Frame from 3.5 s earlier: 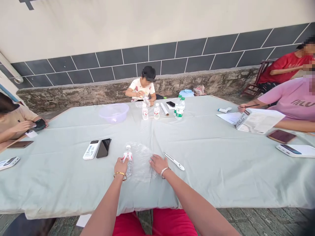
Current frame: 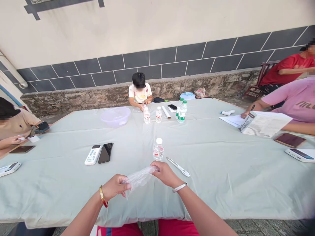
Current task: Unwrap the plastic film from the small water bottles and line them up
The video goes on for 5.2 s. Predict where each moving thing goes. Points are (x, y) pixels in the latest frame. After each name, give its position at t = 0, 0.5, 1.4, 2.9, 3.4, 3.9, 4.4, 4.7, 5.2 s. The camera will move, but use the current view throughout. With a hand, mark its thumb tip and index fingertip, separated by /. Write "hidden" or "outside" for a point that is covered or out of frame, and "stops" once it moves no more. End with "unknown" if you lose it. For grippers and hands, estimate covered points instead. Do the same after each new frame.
small water bottle with red label: (158, 149) (158, 149) (158, 149) (155, 116) stops
small water bottle with red label: (147, 115) (147, 115) (147, 115) (147, 115) (147, 115) (147, 115) (144, 130) (142, 151) (142, 160)
clear plastic film: (139, 177) (147, 172) (150, 164) (137, 153) (132, 137) (118, 121) (123, 121) (123, 121) hidden
clear plastic film: (147, 114) (147, 114) (147, 114) (147, 114) (147, 114) (147, 114) (144, 127) (142, 150) (143, 164)
left hand: (133, 185)/(128, 189) (143, 168)/(140, 177) (141, 174)/(142, 163) (138, 148)/(137, 151) (133, 135)/(132, 136) (121, 120)/(117, 119) (128, 150)/(128, 151) (137, 155)/(141, 160) (144, 163)/(137, 161)
right hand: (152, 171)/(151, 171) (149, 174)/(147, 171) (150, 163)/(147, 162) (153, 121)/(159, 121) (149, 134)/(148, 133) (145, 120)/(152, 119) (146, 134)/(145, 138) (148, 153)/(141, 159) (177, 167)/(178, 163)

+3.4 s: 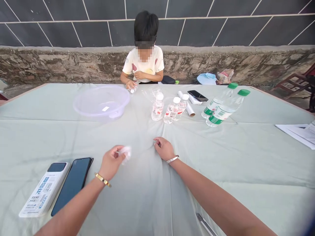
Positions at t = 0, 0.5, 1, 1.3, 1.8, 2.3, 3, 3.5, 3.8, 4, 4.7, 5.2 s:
small water bottle with red label: (157, 107) (157, 108) (152, 150) outside outside outside outside outside outside outside outside outside
clear plastic film: (125, 153) (101, 115) (111, 115) (111, 115) hidden hidden hidden hidden hidden hidden hidden hidden
clear plastic film: (157, 105) (157, 106) (152, 144) outside outside outside outside outside outside outside outside outside
white utility knife: (206, 225) (206, 225) (206, 225) (206, 225) (206, 227) (167, 217) outside hidden hidden hidden hidden hidden
left hand: (127, 153)/(125, 150) (107, 115)/(101, 111) (113, 198)/(114, 190) (132, 231)/(139, 222) (146, 230)/(131, 208) (147, 227)/(139, 216) (146, 230)/(136, 213) (151, 229)/(136, 213) (144, 230)/(136, 217) outside/(125, 214) outside/(127, 226) outside/(141, 222)
right hand: (157, 143)/(154, 140) (152, 116)/(162, 113) (153, 150)/(151, 154) (156, 208)/(141, 226) outside/(219, 232) (174, 211)/(164, 205) outside outside outside outside outside outside/(133, 229)

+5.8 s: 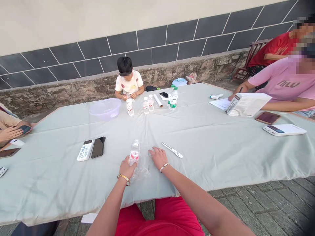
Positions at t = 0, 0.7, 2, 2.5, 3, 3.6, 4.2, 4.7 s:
small water bottle with red label: (134, 156) (124, 158) (137, 159) (149, 149) (154, 140) (154, 131) (150, 126) (150, 126)
clear plastic film: (140, 170) (134, 162) (127, 153) (127, 148) (130, 149) (128, 149) (114, 158) (134, 170)
left hand: (135, 160)/(131, 156) (124, 155)/(124, 159) (119, 159)/(122, 161) (112, 159)/(114, 157) (116, 159)/(117, 159) (117, 168)/(118, 170) (126, 178)/(131, 177) (138, 154)/(137, 154)
right hand: (153, 155)/(147, 152) (141, 155)/(146, 161) (138, 151)/(138, 151) (150, 137)/(150, 141) (152, 132)/(153, 136) (151, 125)/(155, 128) (146, 121)/(150, 121) unknown

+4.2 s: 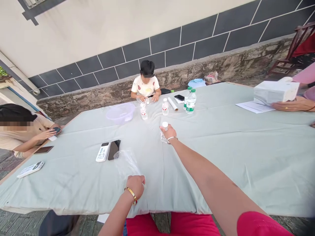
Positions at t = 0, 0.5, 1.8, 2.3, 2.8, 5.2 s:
small water bottle with red label: (165, 132) (165, 133) (165, 133) (161, 120) (158, 109) (158, 111)
small water bottle with red label: (144, 111) (144, 111) (144, 111) (144, 111) (144, 111) (156, 160)
clear plastic film: (128, 164) (150, 180) (138, 159) (147, 163) (148, 165) hidden
clear plastic film: (144, 110) (144, 110) (144, 110) (144, 110) (144, 110) (156, 162)
left hand: (140, 186)/(145, 186) (153, 163)/(153, 163) (140, 159)/(137, 156) (144, 164)/(147, 161) (144, 167)/(148, 167) (162, 168)/(159, 158)

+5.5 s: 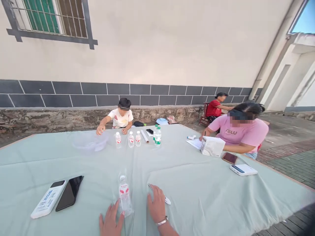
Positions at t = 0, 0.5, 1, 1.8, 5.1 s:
clear plastic film: (125, 198) (126, 196) (126, 195) (124, 194) (129, 204)
white utility knife: (160, 195) (145, 184) (129, 187) (150, 184) (150, 187)
left hand: (120, 211)/(118, 200) (122, 210)/(120, 197) (120, 210)/(119, 197) (113, 203)/(111, 200) (116, 193)/(119, 197)
right hand: (149, 194)/(147, 186) (147, 186)/(144, 190) (130, 190)/(128, 186) (155, 186)/(154, 187) (131, 186)/(128, 190)

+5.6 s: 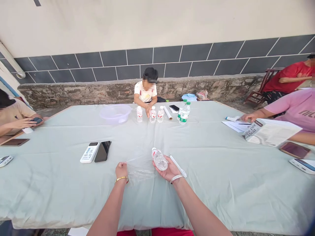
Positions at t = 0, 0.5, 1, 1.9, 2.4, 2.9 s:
small water bottle with red label: (159, 159) (164, 145) (162, 146) (159, 145) stops
clear plastic film: (140, 167) (137, 158) (140, 149) (135, 177) (137, 189) (149, 187)
left hand: (125, 162)/(128, 166) (119, 173)/(123, 175) (129, 161)/(129, 160) (133, 187)/(131, 190) (123, 165)/(118, 167) (132, 180)/(128, 187)
right hand: (162, 156)/(157, 157) (159, 151)/(165, 143) (158, 152)/(163, 143) (147, 180)/(142, 166) (139, 191)/(141, 185) (146, 182)/(147, 185)

